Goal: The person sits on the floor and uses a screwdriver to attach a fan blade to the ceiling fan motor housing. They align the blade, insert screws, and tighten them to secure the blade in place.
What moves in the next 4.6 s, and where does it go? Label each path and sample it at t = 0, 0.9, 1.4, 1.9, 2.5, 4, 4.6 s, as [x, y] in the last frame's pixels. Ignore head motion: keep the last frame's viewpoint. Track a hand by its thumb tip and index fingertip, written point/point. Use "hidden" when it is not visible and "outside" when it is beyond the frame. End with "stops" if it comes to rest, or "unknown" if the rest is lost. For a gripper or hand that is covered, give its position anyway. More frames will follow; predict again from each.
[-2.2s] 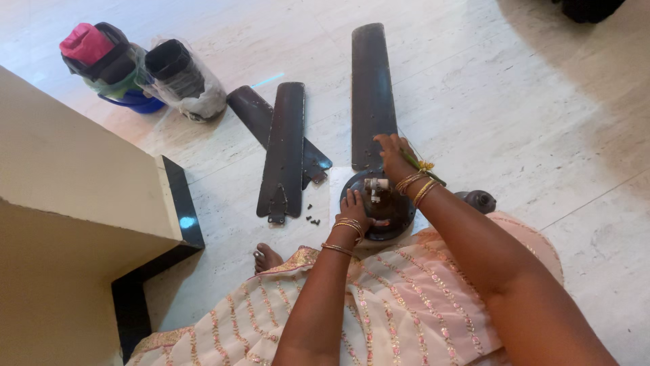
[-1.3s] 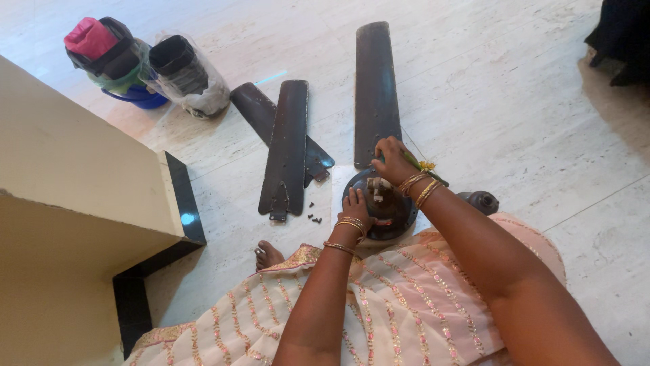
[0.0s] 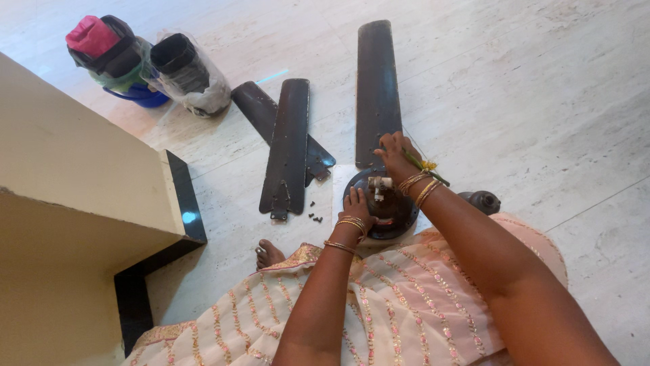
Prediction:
green-handled screwdriver: [384, 151] [386, 158] [385, 153] [389, 164] [390, 164] hidden hidden
right hand: [377, 152]/[384, 147] [385, 149]/[383, 137] [384, 151]/[382, 136] [385, 148]/[395, 146] [389, 147]/[395, 147] [383, 150]/[381, 133] [375, 149]/[375, 136]

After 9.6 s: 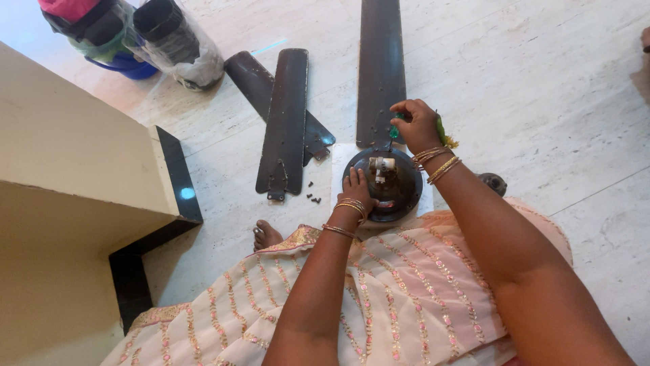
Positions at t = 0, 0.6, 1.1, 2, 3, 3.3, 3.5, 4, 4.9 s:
green-handled screwdriver: [394, 132] [393, 132] [394, 133] [393, 132] [402, 130] [408, 127] hidden hidden [392, 123]
left hand: [379, 204]/[359, 169] [378, 203]/[359, 168] [379, 203]/[359, 168] [378, 204]/[358, 168] [378, 204]/[358, 168] [378, 204]/[358, 168] [379, 204]/[358, 168] [379, 204]/[359, 168] [317, 181]/[318, 176]
right hand: [391, 121]/[392, 109] [390, 122]/[392, 115] [391, 121]/[393, 114] [389, 119]/[392, 108] [408, 105]/[396, 98] [399, 127]/[404, 124] [384, 143]/[397, 142] [389, 147]/[389, 144] [390, 126]/[386, 118]

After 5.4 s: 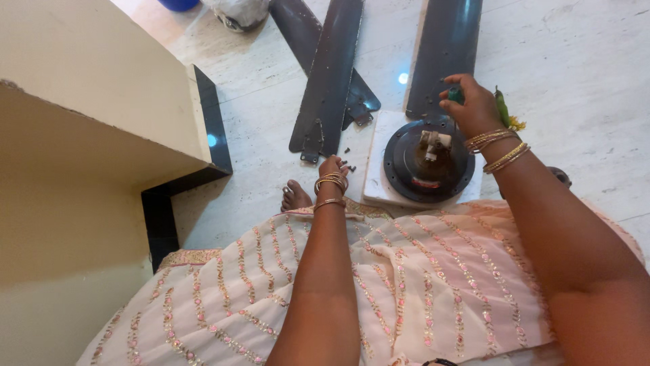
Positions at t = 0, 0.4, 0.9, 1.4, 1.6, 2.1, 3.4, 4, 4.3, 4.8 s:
green-handled screwdriver: [454, 96] [445, 101] [444, 104] [446, 106] [444, 106] [442, 108] [433, 111] [434, 108] [437, 107] [428, 115]
left hand: [337, 153]/[340, 156] [324, 150]/[338, 158] [325, 147]/[339, 157] [328, 145]/[342, 157] [330, 145]/[342, 155] [335, 146]/[347, 156] [414, 146]/[399, 136] [425, 151]/[403, 136] [434, 160]/[407, 137] [433, 160]/[407, 137]
right hand: [442, 104]/[447, 84] [440, 98]/[445, 85] [442, 101]/[444, 86] [448, 103]/[447, 89] [447, 102]/[444, 89] [446, 106]/[440, 91] [434, 108]/[429, 91] [429, 97]/[442, 91] [435, 96]/[443, 91] [425, 107]/[432, 107]

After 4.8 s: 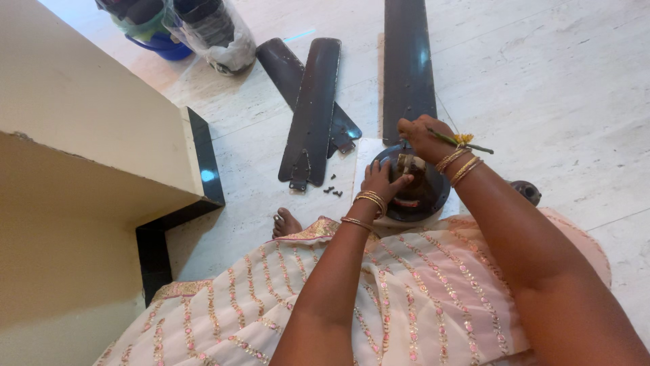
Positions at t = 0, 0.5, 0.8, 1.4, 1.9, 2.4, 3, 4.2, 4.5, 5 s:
left hand: [413, 180]/[388, 160] [412, 179]/[387, 158] [412, 178]/[387, 158] [408, 177]/[387, 159] [408, 178]/[386, 159] [407, 178]/[386, 159] [408, 179]/[386, 160] [404, 181]/[384, 162] [398, 182]/[380, 164] [395, 184]/[378, 166]

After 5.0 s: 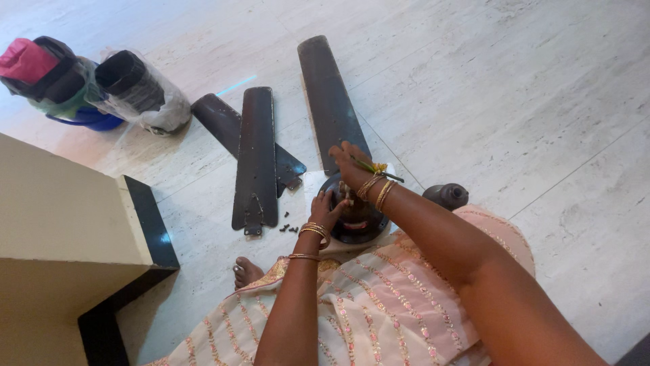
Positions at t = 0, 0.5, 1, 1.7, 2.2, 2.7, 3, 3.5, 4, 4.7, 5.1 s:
left hand: [348, 204]/[330, 190] [348, 205]/[330, 191] [350, 203]/[331, 191] [352, 202]/[333, 189] [353, 202]/[334, 190] [353, 202]/[333, 189] [353, 201]/[334, 189] [351, 201]/[332, 189] [352, 200]/[334, 188] [348, 202]/[334, 194] [330, 186]/[325, 184]
right hand: [336, 159]/[334, 157] [335, 169]/[334, 155] [336, 149]/[346, 158] [342, 164]/[345, 162] [339, 162]/[346, 165] [342, 169]/[343, 166] [336, 162]/[343, 164] [342, 164]/[338, 156] [334, 160]/[348, 158] [337, 171]/[340, 165] [337, 167]/[341, 156]

